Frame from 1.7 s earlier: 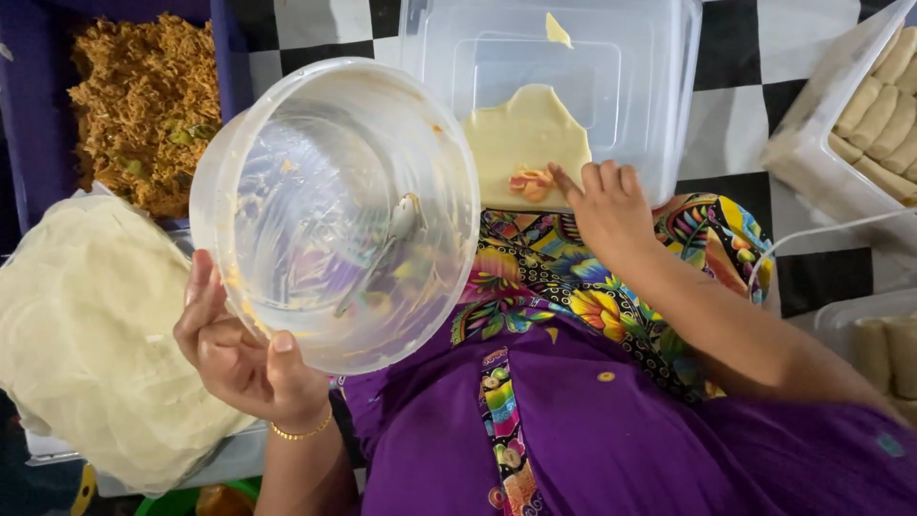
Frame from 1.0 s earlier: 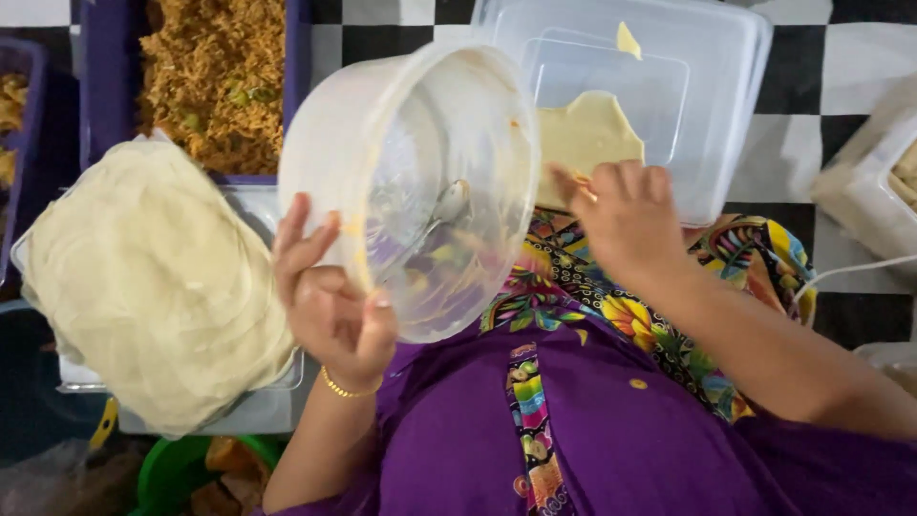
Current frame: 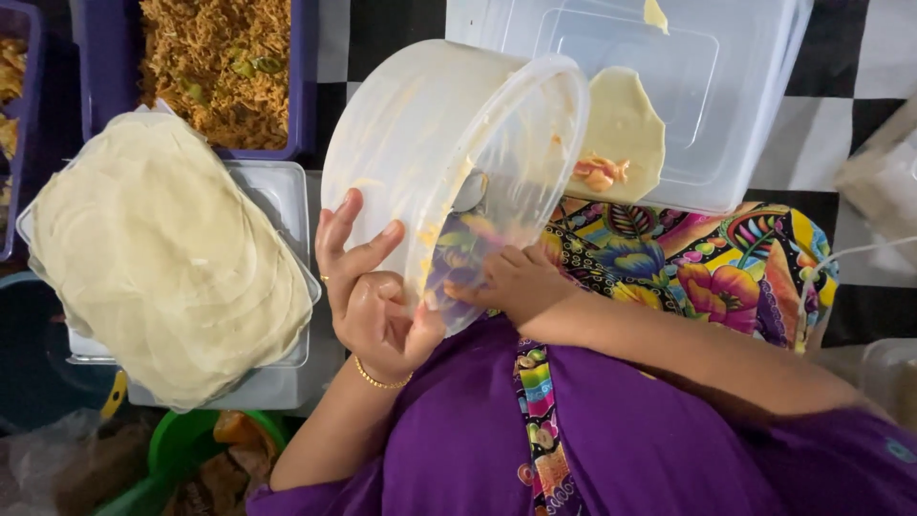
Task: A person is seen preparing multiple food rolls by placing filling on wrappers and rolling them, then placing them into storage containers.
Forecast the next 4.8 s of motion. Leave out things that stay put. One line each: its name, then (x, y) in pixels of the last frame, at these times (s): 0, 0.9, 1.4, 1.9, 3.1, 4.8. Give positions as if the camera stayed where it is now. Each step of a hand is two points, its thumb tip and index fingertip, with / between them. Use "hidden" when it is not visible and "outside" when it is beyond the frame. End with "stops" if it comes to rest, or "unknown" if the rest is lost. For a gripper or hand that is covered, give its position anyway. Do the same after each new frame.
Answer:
round clear plastic tub: (451, 183) (460, 187) (336, 116) outside outside (834, 10)
left hand: (432, 288)/(401, 308) (432, 279)/(402, 303) (267, 250)/(240, 197) (366, 66)/(353, 17) (444, 85)/(432, 52) (687, 261)/(683, 237)
right hand: (505, 310)/(449, 288) (544, 281)/(489, 264) (676, 221)/(644, 178) (675, 226)/(678, 203) outside unknown

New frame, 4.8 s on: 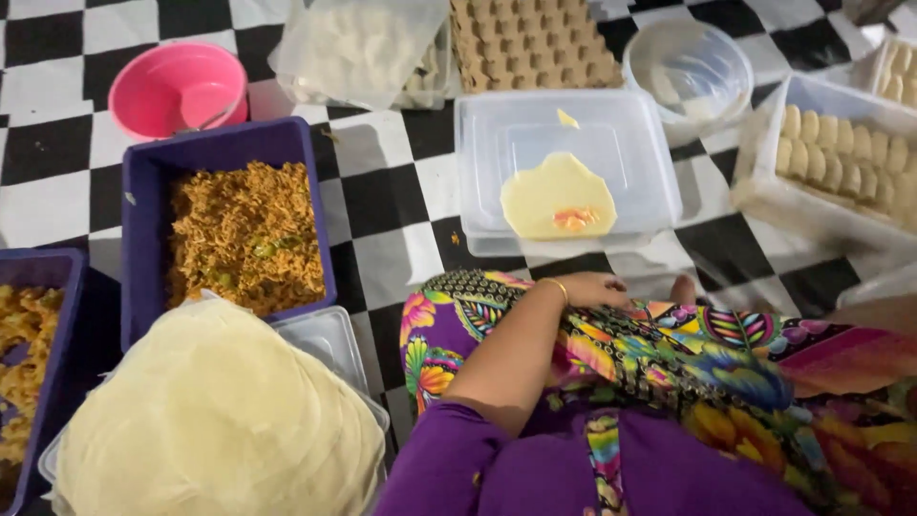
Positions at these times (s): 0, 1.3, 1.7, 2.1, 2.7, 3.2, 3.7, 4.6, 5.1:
clear rectangular lidded box: (565, 168) (565, 168) (565, 168) (565, 168) (565, 168) (513, 197) (523, 212) stops
pale yellow roll wrapper: (557, 198) (557, 198) (557, 198) (557, 198) (557, 198) (557, 198) (557, 198) (508, 247) (514, 242)
left hand: (634, 310)/(625, 293) (622, 317)/(625, 317) outside (463, 390)/(439, 367) (394, 249)/(379, 261) (413, 230)/(413, 239) (475, 279)/(443, 251) (494, 281)/(484, 284) (488, 296)/(477, 293)

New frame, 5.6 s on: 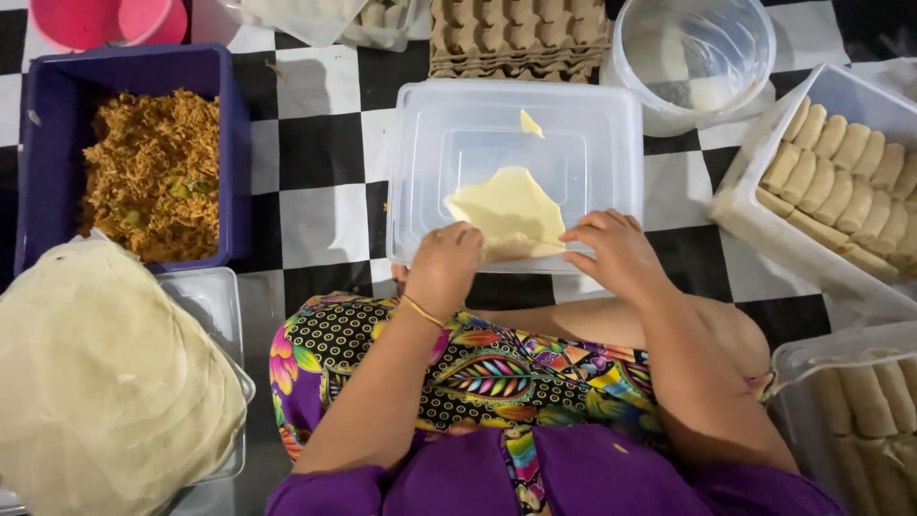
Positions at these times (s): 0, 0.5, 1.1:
pale yellow roll wrapper: (507, 216) (523, 207) (508, 216)
left hand: (478, 244)/(476, 246) (540, 282)/(531, 237) (494, 239)/(490, 220)
right hand: (569, 258)/(565, 241) (563, 239)/(562, 234) (526, 251)/(520, 226)

